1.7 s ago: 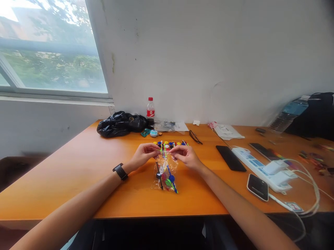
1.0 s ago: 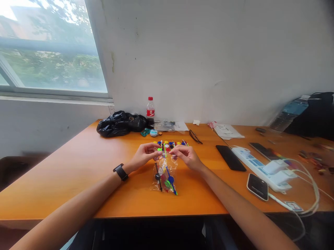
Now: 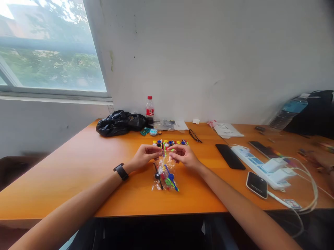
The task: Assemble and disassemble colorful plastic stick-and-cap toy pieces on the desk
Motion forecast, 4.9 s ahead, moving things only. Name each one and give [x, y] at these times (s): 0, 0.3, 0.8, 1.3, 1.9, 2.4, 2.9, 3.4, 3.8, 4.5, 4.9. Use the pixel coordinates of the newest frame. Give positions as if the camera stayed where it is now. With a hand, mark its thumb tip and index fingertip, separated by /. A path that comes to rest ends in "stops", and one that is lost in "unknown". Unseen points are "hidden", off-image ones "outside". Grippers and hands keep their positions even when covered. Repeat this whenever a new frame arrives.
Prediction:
left hand: [163, 154]/[164, 152] [161, 153]/[163, 153] [163, 154]/[164, 149] [165, 155]/[163, 156] [153, 147]/[154, 146] [120, 152]/[118, 150] [122, 158]/[118, 150] [129, 141]/[130, 141] [132, 142]/[132, 145] [129, 131]/[123, 140] [114, 126]/[109, 125]
right hand: [170, 153]/[168, 152] [173, 152]/[169, 152] [169, 153]/[167, 151] [172, 155]/[167, 155] [169, 154]/[169, 155] [168, 155]/[167, 156] [168, 157]/[166, 158] stops

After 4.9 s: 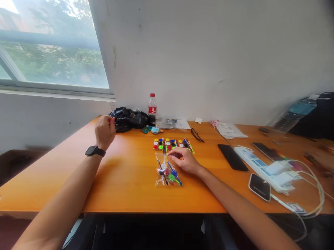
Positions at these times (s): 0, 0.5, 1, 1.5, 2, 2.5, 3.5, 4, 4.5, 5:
clear plastic bag of toy pieces: [167, 171] [168, 171] [169, 171] [168, 169] [167, 172] [168, 171] [173, 165] [172, 123] stops
left hand: [117, 123]/[111, 122] [126, 131]/[125, 126] [137, 129]/[141, 133] [162, 148]/[164, 155] [167, 156]/[165, 159] [166, 154]/[162, 158] [145, 138]/[146, 135] [147, 136]/[143, 143] [150, 142]/[150, 141] [150, 140]/[150, 140]
right hand: [170, 157]/[168, 158] [170, 155]/[168, 154] [170, 154]/[169, 152] [170, 154]/[170, 151] [168, 155]/[168, 157] [169, 153]/[170, 157] [176, 147]/[174, 149] [188, 135]/[186, 136] [180, 147]/[179, 145] [177, 150]/[175, 148]

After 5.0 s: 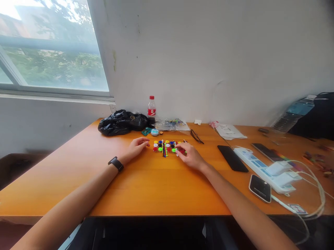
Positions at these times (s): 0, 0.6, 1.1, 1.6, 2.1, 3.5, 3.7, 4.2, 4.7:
left hand: [150, 142]/[150, 142] [158, 155]/[155, 143] [151, 165]/[149, 151] unknown
right hand: [176, 151]/[175, 149] [173, 155]/[171, 154] [173, 158]/[170, 157] [171, 160]/[169, 159] [168, 164]/[163, 159] [166, 166]/[162, 160] [167, 166]/[162, 162] [168, 166]/[166, 166] [168, 165]/[166, 167]

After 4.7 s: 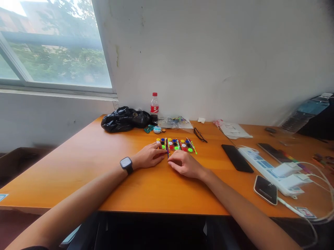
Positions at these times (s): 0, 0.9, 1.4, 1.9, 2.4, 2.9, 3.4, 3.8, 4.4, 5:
blue plastic stick: [168, 154] [171, 163] [170, 161] [169, 160] [167, 157] [166, 154] [166, 153] stops
red plastic stick: [168, 149] [168, 149] [168, 149] [168, 149] [168, 149] [168, 149] [168, 149] [169, 153] [170, 164] [170, 160]
left hand: [165, 157]/[169, 153] [164, 159]/[168, 154] [166, 163]/[170, 156] [166, 163]/[170, 158] [166, 163]/[169, 157] [168, 162]/[167, 159] [166, 159]/[167, 158] [163, 160]/[167, 156] [163, 162]/[168, 159] [163, 159]/[164, 160]
right hand: [170, 163]/[168, 165] [172, 161]/[167, 154] [171, 162]/[167, 159] [171, 162]/[169, 162] [171, 163]/[170, 163] [172, 163]/[168, 160] [171, 163]/[169, 163] [171, 163]/[167, 159] [172, 163]/[167, 161] [173, 156]/[170, 157]

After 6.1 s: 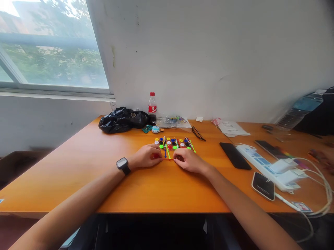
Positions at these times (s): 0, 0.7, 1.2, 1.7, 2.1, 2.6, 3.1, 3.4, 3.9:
left hand: [162, 159]/[160, 161] [161, 155]/[160, 158] [153, 156]/[158, 156] [154, 156]/[159, 156] [154, 156]/[159, 156] [155, 156]/[159, 157] [155, 156]/[159, 157] [156, 154]/[158, 156] [159, 158]/[164, 157]
right hand: [176, 160]/[176, 162] [173, 157]/[173, 158] [175, 158]/[175, 160] [180, 157]/[180, 158] [181, 158]/[181, 159] [180, 157]/[180, 158] [179, 157]/[180, 158] [178, 158]/[179, 159] [180, 155]/[180, 155]

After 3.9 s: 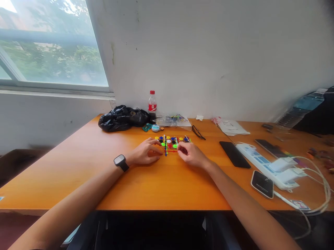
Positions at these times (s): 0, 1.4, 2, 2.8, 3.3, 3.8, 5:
red plastic stick: [171, 151] [171, 145] [166, 162] [167, 160] [167, 162] [166, 161] [163, 164]
red round plastic cap: [154, 152] hidden [162, 160] [163, 161] [164, 163] stops
left hand: [159, 157]/[164, 155] [155, 148]/[156, 145] [165, 169]/[165, 164] [168, 166]/[167, 163] [167, 169]/[166, 164] [166, 158]/[162, 162] [160, 168]/[161, 163]
right hand: [180, 153]/[180, 154] [178, 147]/[178, 147] [173, 156]/[171, 156] [169, 161]/[169, 161] [171, 163]/[171, 164] stops

